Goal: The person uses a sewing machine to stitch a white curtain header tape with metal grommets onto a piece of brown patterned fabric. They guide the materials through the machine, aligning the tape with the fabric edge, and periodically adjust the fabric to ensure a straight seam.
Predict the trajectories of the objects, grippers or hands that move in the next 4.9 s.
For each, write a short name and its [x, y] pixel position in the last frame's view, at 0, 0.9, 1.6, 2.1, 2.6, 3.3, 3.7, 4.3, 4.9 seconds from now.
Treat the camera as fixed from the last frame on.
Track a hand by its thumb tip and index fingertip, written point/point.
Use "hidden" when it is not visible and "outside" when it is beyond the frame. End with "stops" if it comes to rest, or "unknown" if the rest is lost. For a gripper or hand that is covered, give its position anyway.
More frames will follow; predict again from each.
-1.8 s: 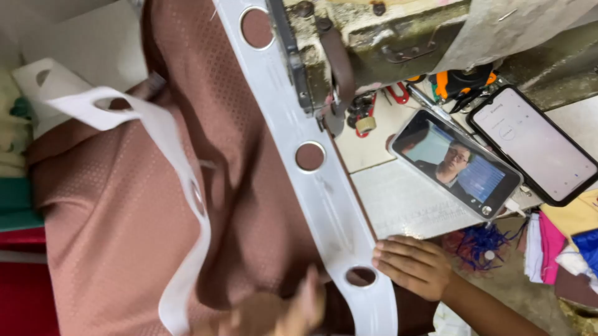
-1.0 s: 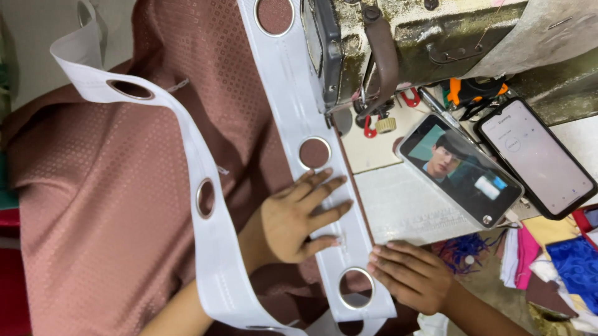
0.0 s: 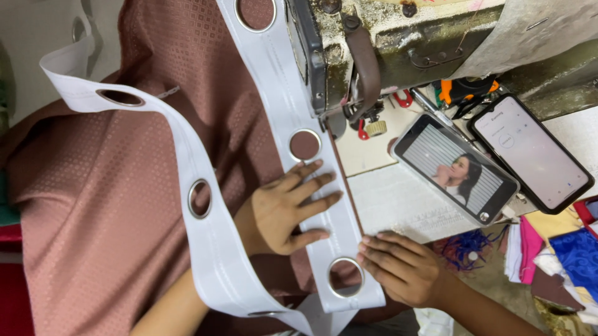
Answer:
white curtain tape with metal grommets: [336, 233] [336, 222] [336, 218] [336, 211] [338, 210] [338, 209] [336, 200] [334, 191] [338, 190]
brown patterned fabric: [149, 187] [152, 171] [158, 165] [156, 161] [150, 178] [148, 171] [154, 167] [146, 181] [151, 169]
left hand: [329, 235]/[341, 195] [329, 220]/[340, 181] [329, 216]/[341, 182] [327, 206]/[338, 177] [342, 226]/[338, 183] [333, 212]/[339, 180] [332, 205]/[339, 174] [339, 211]/[337, 179] [329, 207]/[340, 185]
right hand: [367, 268]/[358, 257] [366, 251]/[354, 243] [370, 251]/[355, 240] [364, 240]/[352, 233] [369, 243]/[357, 236] [363, 238]/[351, 227] [360, 226]/[351, 221] [362, 221]/[348, 210] [361, 217]/[348, 212]

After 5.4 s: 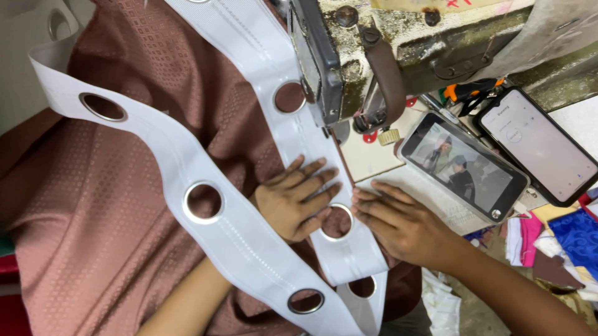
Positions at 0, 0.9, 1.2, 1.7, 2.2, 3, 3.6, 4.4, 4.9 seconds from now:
white curtain tape with metal grommets: [341, 194] [326, 215] [326, 215] [333, 222] [294, 190] [282, 200] [282, 200] [291, 152] [298, 167]
brown patterned fabric: [145, 191] [147, 174] [151, 167] [228, 162] [227, 237] [192, 230] [194, 242] [204, 239] [204, 232]
left hand: [333, 211]/[343, 188] [316, 178]/[326, 159] [313, 171]/[323, 152] [301, 308]/[328, 283] outside [135, 199]/[58, 145] [195, 300]/[192, 284] [337, 207]/[347, 196] [340, 205]/[359, 169]
right hand: [364, 221]/[354, 216] [353, 190]/[343, 187] [353, 186]/[341, 181] [354, 187]/[340, 172] [363, 190]/[343, 171] [359, 304]/[379, 244] [392, 317]/[399, 280] [403, 332]/[407, 317] outside/[410, 324]

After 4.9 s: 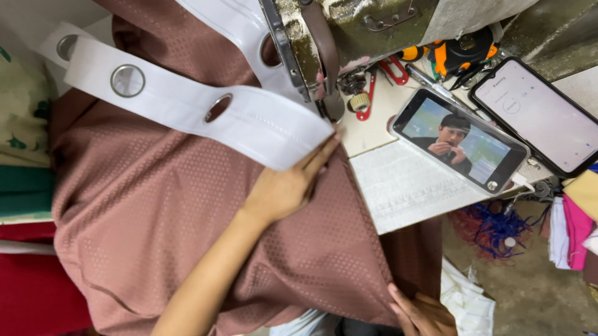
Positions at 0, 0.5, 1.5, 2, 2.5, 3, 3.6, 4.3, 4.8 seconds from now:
white curtain tape with metal grommets: [276, 129] [288, 166] stops
brown patterned fabric: [206, 191] [213, 197] [218, 203] [218, 203] [216, 210] [216, 207] [207, 201] [215, 207] [216, 205]
left hand: [322, 170]/[337, 134] [360, 238]/[376, 204] [378, 295]/[372, 281] [379, 260]/[382, 259] [389, 259]/[386, 230] [362, 270]/[366, 271] [366, 215]/[361, 160] [385, 256]/[386, 204] [322, 241]/[305, 210]
right hand: [398, 300]/[396, 286] [405, 299]/[408, 293] [403, 299]/[403, 289] [407, 303]/[406, 295] stops

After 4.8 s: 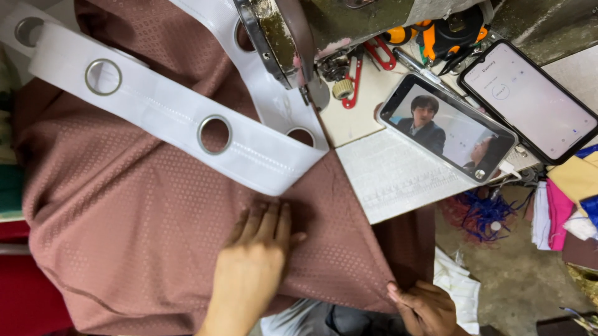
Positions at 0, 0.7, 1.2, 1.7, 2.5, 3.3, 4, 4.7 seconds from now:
white curtain tape with metal grommets: [269, 161] [269, 161] [269, 161] [270, 157] [326, 189] [327, 189] [332, 198] [323, 190]
brown patterned fabric: [196, 201] [196, 204] [201, 194] [196, 192] [187, 208] [190, 209] [179, 201] [162, 193]
left hand: [308, 236]/[290, 205] [356, 257]/[368, 234] [360, 262]/[362, 245] [229, 172]/[243, 143] [343, 245]/[356, 225] [352, 239]/[358, 224] [312, 165]/[326, 151] [311, 152]/[318, 134]
right hand: [393, 292]/[393, 289] [392, 290]/[389, 284] [378, 228]/[359, 214] [368, 224]/[357, 218] [377, 242]/[375, 232] [377, 238]/[369, 234] [369, 244]/[362, 238] [367, 245]/[358, 236]

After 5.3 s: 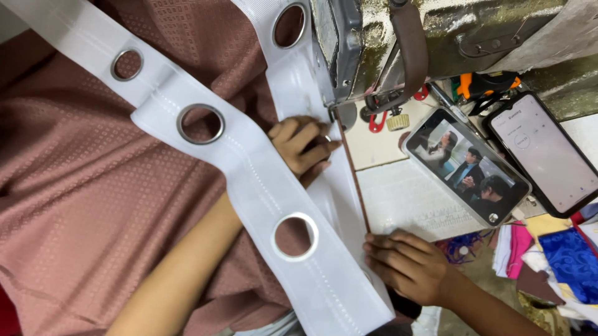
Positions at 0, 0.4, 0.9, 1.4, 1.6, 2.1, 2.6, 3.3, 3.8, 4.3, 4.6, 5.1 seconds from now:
white curtain tape with metal grommets: [338, 205] [333, 184] [330, 171] [327, 157] [325, 153] [321, 144] [315, 138] [301, 159] [310, 147] [304, 192] [313, 208] [315, 208]
brown patterned fabric: [159, 191] [150, 168] [143, 150] [150, 127] [147, 121] [142, 123] [142, 111] [145, 102] [140, 159] [176, 174] [181, 176] [174, 193]
left hand: [328, 162]/[338, 140] [325, 148]/[329, 124] [323, 127]/[316, 114] [318, 111]/[316, 98] [320, 102]/[318, 93] [315, 85]/[311, 79] [311, 71]/[310, 59] [301, 60]/[296, 44] [290, 56]/[300, 59] [73, 213]/[52, 178] [121, 219]/[85, 164] unknown
right hand: [374, 267]/[365, 259] [368, 251]/[358, 244] [359, 233]/[359, 229] [360, 214]/[356, 208] [357, 211]/[354, 204] [354, 193]/[349, 182] [342, 201]/[341, 174] [348, 166]/[344, 166] [350, 174]/[339, 156] [351, 167]/[349, 159] [365, 198]/[366, 163] [386, 259]/[384, 237]

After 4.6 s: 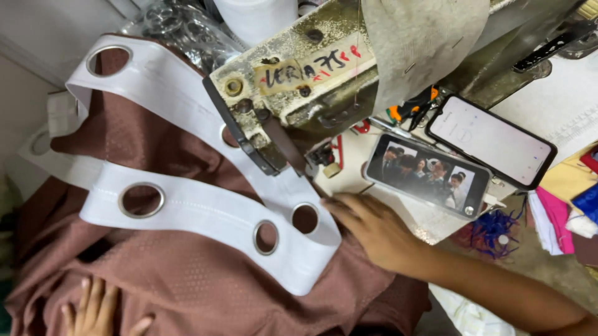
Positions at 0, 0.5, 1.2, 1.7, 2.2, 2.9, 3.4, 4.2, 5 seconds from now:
white curtain tape with metal grommets: [299, 252] [300, 252] [293, 245] [249, 196] [289, 232] [304, 254] [304, 254] [306, 254] [313, 249]
brown patterned fabric: [182, 261] [176, 279] [186, 279] [187, 279] [194, 279] [198, 285] [198, 291] [201, 280] [218, 269]
right hand: [339, 229]/[325, 200] [374, 279]/[367, 259] [378, 324]/[390, 308] [400, 332]/[405, 328] outside [405, 330]/[402, 329] [384, 282]/[362, 271] [381, 282]/[365, 278] [384, 286]/[362, 277]

